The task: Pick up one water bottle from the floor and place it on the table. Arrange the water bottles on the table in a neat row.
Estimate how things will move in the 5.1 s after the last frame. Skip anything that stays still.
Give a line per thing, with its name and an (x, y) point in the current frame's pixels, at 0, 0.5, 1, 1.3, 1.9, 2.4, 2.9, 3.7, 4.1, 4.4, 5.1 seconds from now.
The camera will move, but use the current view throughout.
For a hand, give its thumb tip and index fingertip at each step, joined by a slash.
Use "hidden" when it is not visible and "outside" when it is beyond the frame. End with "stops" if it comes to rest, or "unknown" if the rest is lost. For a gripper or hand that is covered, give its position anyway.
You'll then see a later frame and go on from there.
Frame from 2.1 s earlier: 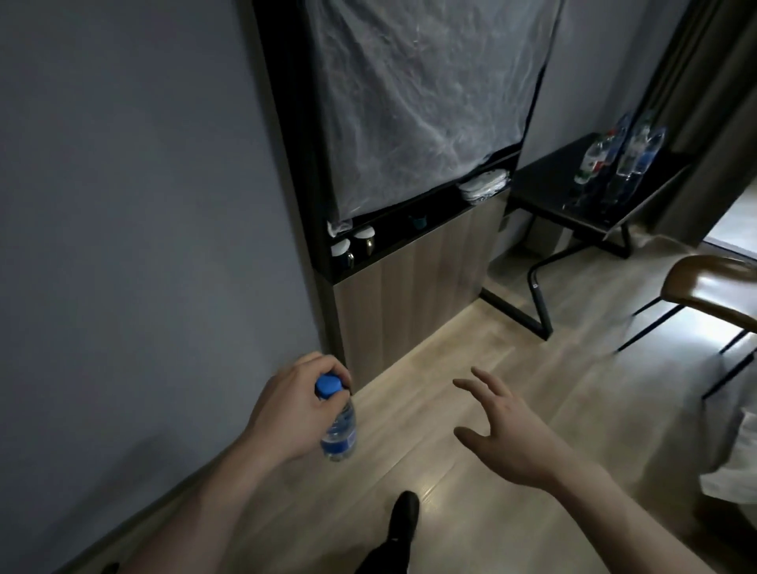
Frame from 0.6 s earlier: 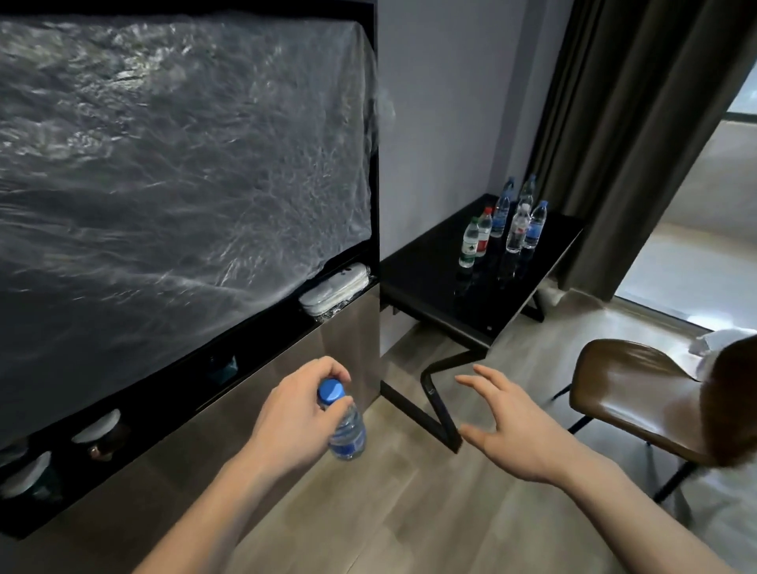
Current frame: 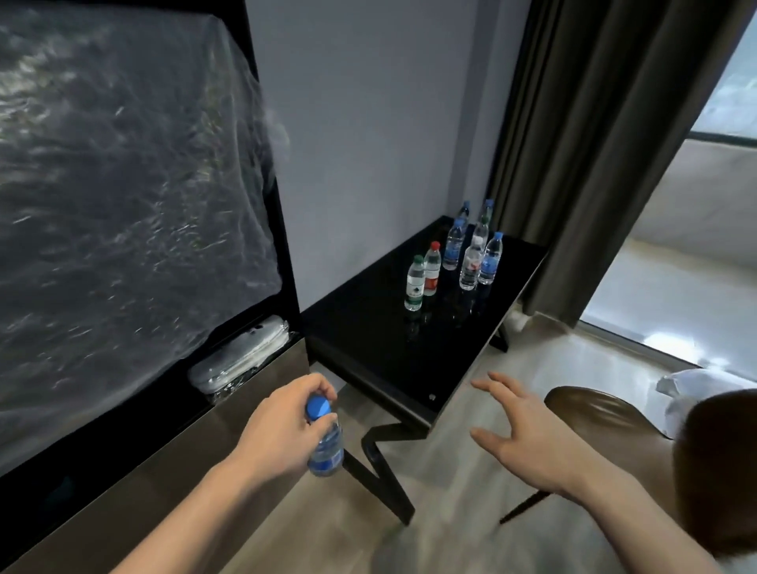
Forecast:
blue-capped water bottle: (324, 440) (411, 347) (424, 330) (418, 319) stops
blue-capped water bottle: (485, 214) (485, 214) (485, 214) (485, 214) (485, 214) (485, 214) (485, 214) (490, 209) (488, 209) (483, 202) (451, 188)
left hand: (333, 418)/(330, 403) (428, 319)/(427, 309) (442, 299)/(443, 290) (434, 292)/(434, 285) (429, 290)/(434, 288) (445, 255)/(441, 248) (479, 194)/(476, 191) (475, 196)/(468, 194) (469, 200)/(465, 199) (464, 200)/(459, 198) (453, 200)/(449, 198)
right hand: (470, 430)/(471, 379) (532, 343)/(526, 314) (524, 295)/(510, 275) (501, 280)/(490, 264) (493, 267)/(482, 257) (491, 236)/(477, 227) (509, 199)/(501, 194) (496, 200)/(487, 197) (489, 200)/(482, 199) (482, 193)/(477, 192) (449, 179)/(447, 180)

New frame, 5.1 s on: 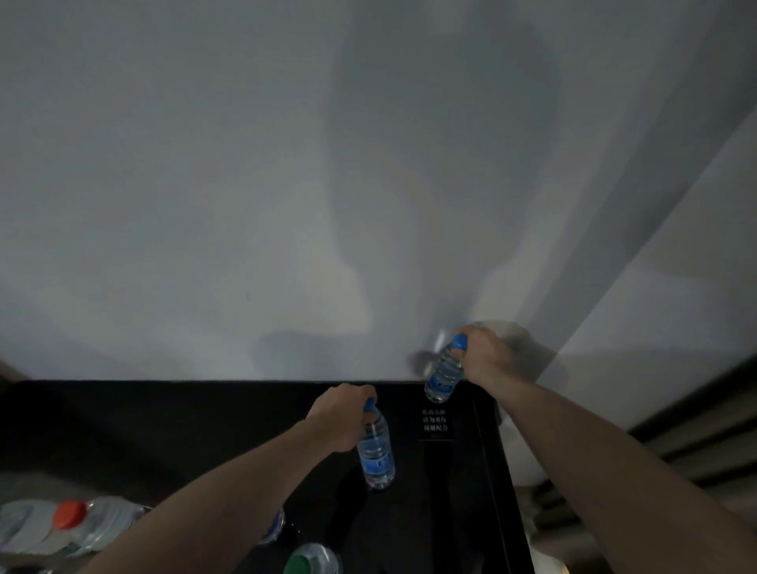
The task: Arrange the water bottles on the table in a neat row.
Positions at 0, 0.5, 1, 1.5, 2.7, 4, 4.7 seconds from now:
blue-capped water bottle: (375, 447) (399, 385) (428, 369) (429, 372) (412, 376) stops
blue-capped water bottle: (446, 370) (450, 368) (449, 369) (449, 371) (459, 361) stops
blue-capped water bottle: (272, 527) (272, 527) (272, 527) (272, 527) (272, 527) (253, 509) (250, 506)
green-capped water bottle: (311, 561) hidden hidden hidden (311, 573) (329, 560) (337, 543)
left hand: (371, 413)/(375, 400) (388, 357)/(402, 348) (423, 346)/(435, 330) (433, 345)/(438, 335) (205, 573)/(219, 549) (225, 506)/(235, 478) (230, 490)/(247, 461)
right hand: (459, 347)/(462, 342) (461, 349)/(461, 338) (465, 347)/(459, 330) (467, 347)/(461, 337) outside/(290, 557) (291, 567)/(314, 548) (305, 528)/(320, 515)

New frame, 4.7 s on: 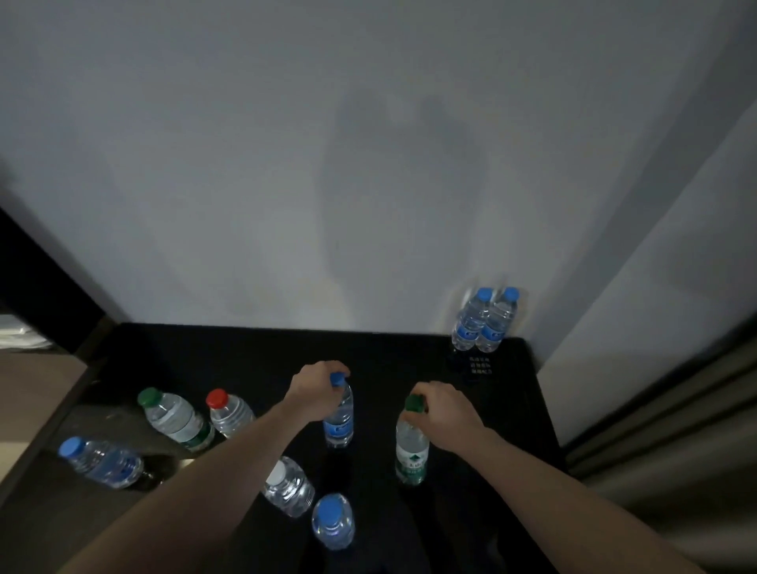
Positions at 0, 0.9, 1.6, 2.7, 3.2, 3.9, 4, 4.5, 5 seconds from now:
blue-capped water bottle: (339, 413) (383, 334) (410, 314) (423, 315) (415, 319) stops
green-capped water bottle: (412, 443) (438, 331) (444, 321) stops
blue-capped water bottle: (334, 521) (334, 521) (334, 521) (334, 521) (334, 521) (333, 520) (335, 521) (343, 516) (356, 512)
left hand: (339, 385)/(348, 367) (383, 310)/(387, 298) (404, 291)/(414, 284) (419, 292)/(426, 280) (347, 376)/(351, 356) (266, 487)/(274, 454) (266, 486)/(277, 451) (265, 482)/(271, 469) (266, 478)/(272, 462)
right hand: (402, 411)/(412, 405) (435, 301)/(448, 297) (442, 293)/(454, 288) (456, 293)/(454, 291) (418, 387)/(412, 365) (318, 533)/(314, 491) (305, 548)/(307, 502) (320, 510)/(325, 487) (348, 504)/(334, 493)

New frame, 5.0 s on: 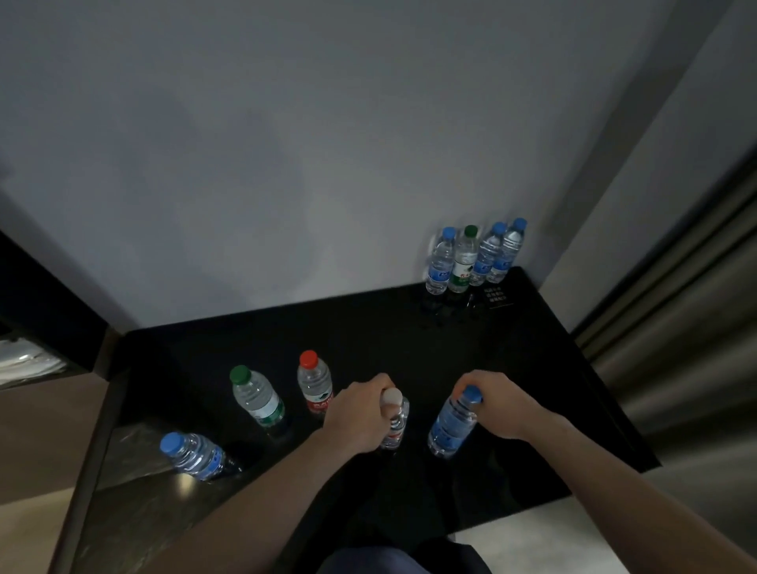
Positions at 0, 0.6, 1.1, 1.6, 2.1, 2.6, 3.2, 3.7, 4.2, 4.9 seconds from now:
white-capped water bottle: (394, 419) (386, 414) (398, 416) (399, 414) (402, 403) (407, 399) (395, 350) (388, 294) (386, 278) (400, 262)
blue-capped water bottle: (454, 423) (453, 429) (449, 425) (451, 419) (457, 401) (458, 374) (449, 318) (430, 262) (422, 260) (421, 259)
left hand: (397, 403)/(396, 390) (383, 390)/(384, 383) (404, 395)/(396, 391) (407, 390)/(400, 381) (404, 371)/(397, 365) (407, 367)/(398, 359) (390, 331)/(386, 320) (387, 272)/(378, 258) (380, 255)/(377, 243) (399, 235)/(393, 227)
right hand: (470, 405)/(456, 399) (457, 414)/(452, 396) (452, 410)/(449, 394) (445, 405)/(449, 386) (456, 382)/(451, 367) (458, 358)/(451, 343) (448, 301)/(447, 288) (424, 246)/(430, 234) (421, 242)/(425, 234) (422, 237)/(426, 230)

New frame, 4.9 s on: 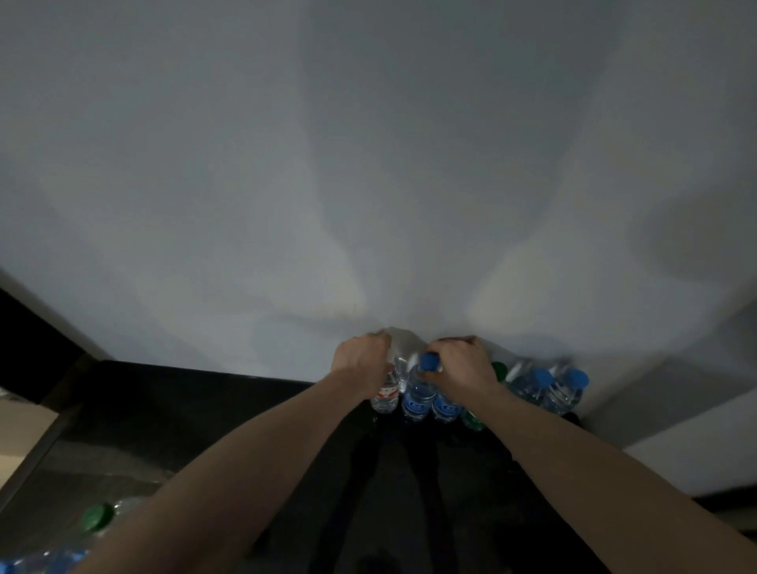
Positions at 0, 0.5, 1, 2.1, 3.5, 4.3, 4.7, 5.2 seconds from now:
red-capped water bottle: (205, 542) (205, 542) (205, 542) (205, 542) outside outside outside outside
green-capped water bottle: (112, 516) (112, 516) (112, 516) (112, 516) (122, 542) outside outside outside
left hand: (385, 360)/(382, 345) (392, 360)/(393, 345) (397, 357)/(396, 349) outside/(270, 555) (66, 555)/(81, 529) outside/(88, 555) outside/(90, 554) outside/(83, 556)
right hand: (418, 370)/(429, 360) (425, 370)/(429, 359) (428, 368)/(429, 359) outside/(363, 530) outside outside outside outside

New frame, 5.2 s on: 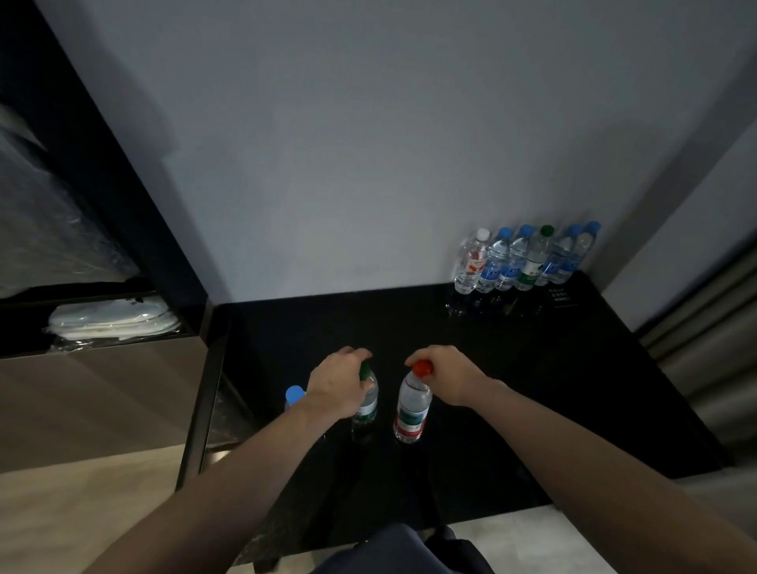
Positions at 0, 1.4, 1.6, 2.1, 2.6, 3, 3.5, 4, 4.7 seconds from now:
red-capped water bottle: (414, 404) (438, 335) (449, 310) (457, 280) (455, 261) stops
green-capped water bottle: (365, 396) (372, 370) (376, 360) (383, 347) (388, 353) (396, 334) (407, 302) (406, 298) (448, 254)
left hand: (367, 380)/(369, 349) (376, 340)/(377, 326) (380, 324)/(376, 315) (377, 315)/(372, 304) (379, 315)/(371, 308) (386, 308)/(383, 301) (401, 294)/(398, 285) (401, 279)/(400, 275) (441, 230)/(445, 230)
right hand: (422, 378)/(405, 361) (440, 312)/(454, 308) (453, 284)/(470, 285) (458, 251)/(470, 249) (457, 235)/(468, 232) (454, 237)/(470, 230) (461, 226)/(469, 225) (494, 260)/(488, 253) (492, 241)/(475, 217)

